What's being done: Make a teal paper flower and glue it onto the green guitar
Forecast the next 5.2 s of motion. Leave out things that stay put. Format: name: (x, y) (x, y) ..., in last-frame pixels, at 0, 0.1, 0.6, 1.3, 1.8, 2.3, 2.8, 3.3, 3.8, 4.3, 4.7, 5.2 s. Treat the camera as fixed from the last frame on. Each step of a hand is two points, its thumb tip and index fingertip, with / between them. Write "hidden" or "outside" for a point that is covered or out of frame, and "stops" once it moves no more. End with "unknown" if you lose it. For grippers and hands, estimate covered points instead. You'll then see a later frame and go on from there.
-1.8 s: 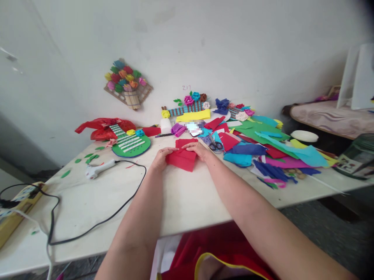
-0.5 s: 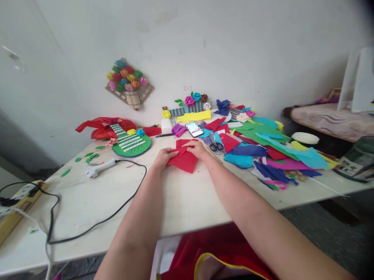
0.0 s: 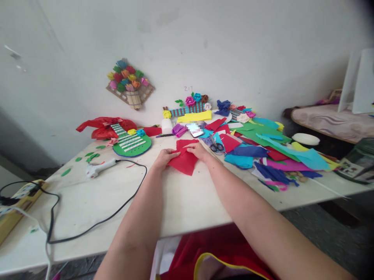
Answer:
right hand: (187, 150)/(183, 149) (187, 149)/(185, 149) (184, 147)/(192, 151) (184, 150)/(187, 152) (184, 149)/(187, 152) (185, 145)/(186, 151) (183, 150)/(185, 151) stops

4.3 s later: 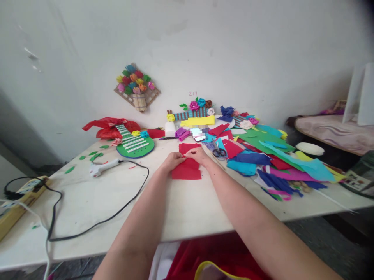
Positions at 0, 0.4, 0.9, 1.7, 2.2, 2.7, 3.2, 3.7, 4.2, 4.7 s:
red crepe paper sheet: (187, 169) (186, 168) (187, 168) (184, 162) stops
left hand: (188, 158)/(184, 162) (187, 156)/(184, 161) (187, 157)/(184, 162) (182, 150)/(180, 155) (181, 151)/(179, 155) (180, 152)/(178, 155) (178, 152)/(177, 155) stops
right hand: (185, 155)/(186, 156) (185, 154)/(185, 155) (185, 154)/(185, 156) (185, 153)/(186, 151) (184, 153)/(184, 151) (184, 153)/(182, 152) (185, 153)/(182, 148) (186, 155)/(181, 151) (186, 156)/(180, 153) (187, 157)/(179, 154)

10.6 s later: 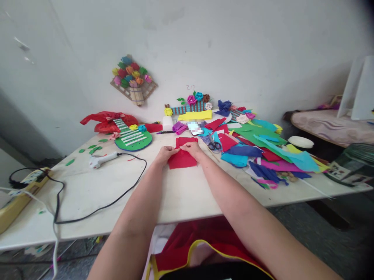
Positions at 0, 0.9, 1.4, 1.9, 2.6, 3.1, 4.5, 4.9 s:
left hand: (181, 150)/(175, 153) (183, 151)/(180, 152) (183, 153)/(181, 152) (184, 154)/(182, 154) (185, 155)/(183, 155) (184, 155)/(183, 155) (182, 150)/(181, 150) (181, 150)/(180, 149)

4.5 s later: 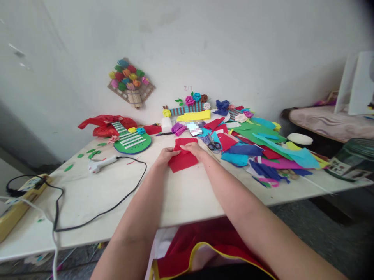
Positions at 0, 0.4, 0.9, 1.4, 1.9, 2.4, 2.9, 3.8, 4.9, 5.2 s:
red crepe paper sheet: (182, 159) (182, 159) (181, 158) (181, 158) (181, 158) (181, 158) (177, 146) (180, 146) stops
left hand: (182, 151)/(180, 151) (181, 151)/(180, 150) (180, 150)/(179, 149) (180, 149)/(179, 148) (182, 150)/(181, 149) (179, 147)/(176, 150) (169, 141)/(169, 141) (174, 142)/(173, 142) (178, 143)/(176, 148) (177, 142)/(174, 151)

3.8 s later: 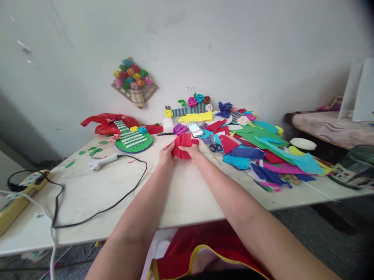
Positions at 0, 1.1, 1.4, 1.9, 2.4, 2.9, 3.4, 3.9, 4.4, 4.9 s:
red crepe paper sheet: (182, 146) (184, 147) (183, 148) (183, 150) (182, 150) (182, 151) (182, 151) (181, 151) (182, 151) (183, 154)
left hand: (176, 143)/(175, 143) (179, 144)/(177, 148) (178, 143)/(175, 151) (177, 143)/(174, 152) (175, 143)/(174, 149) (174, 144)/(174, 148) (173, 143)/(173, 148) (173, 142)/(173, 147) (176, 142)/(174, 148) (179, 144)/(177, 150)

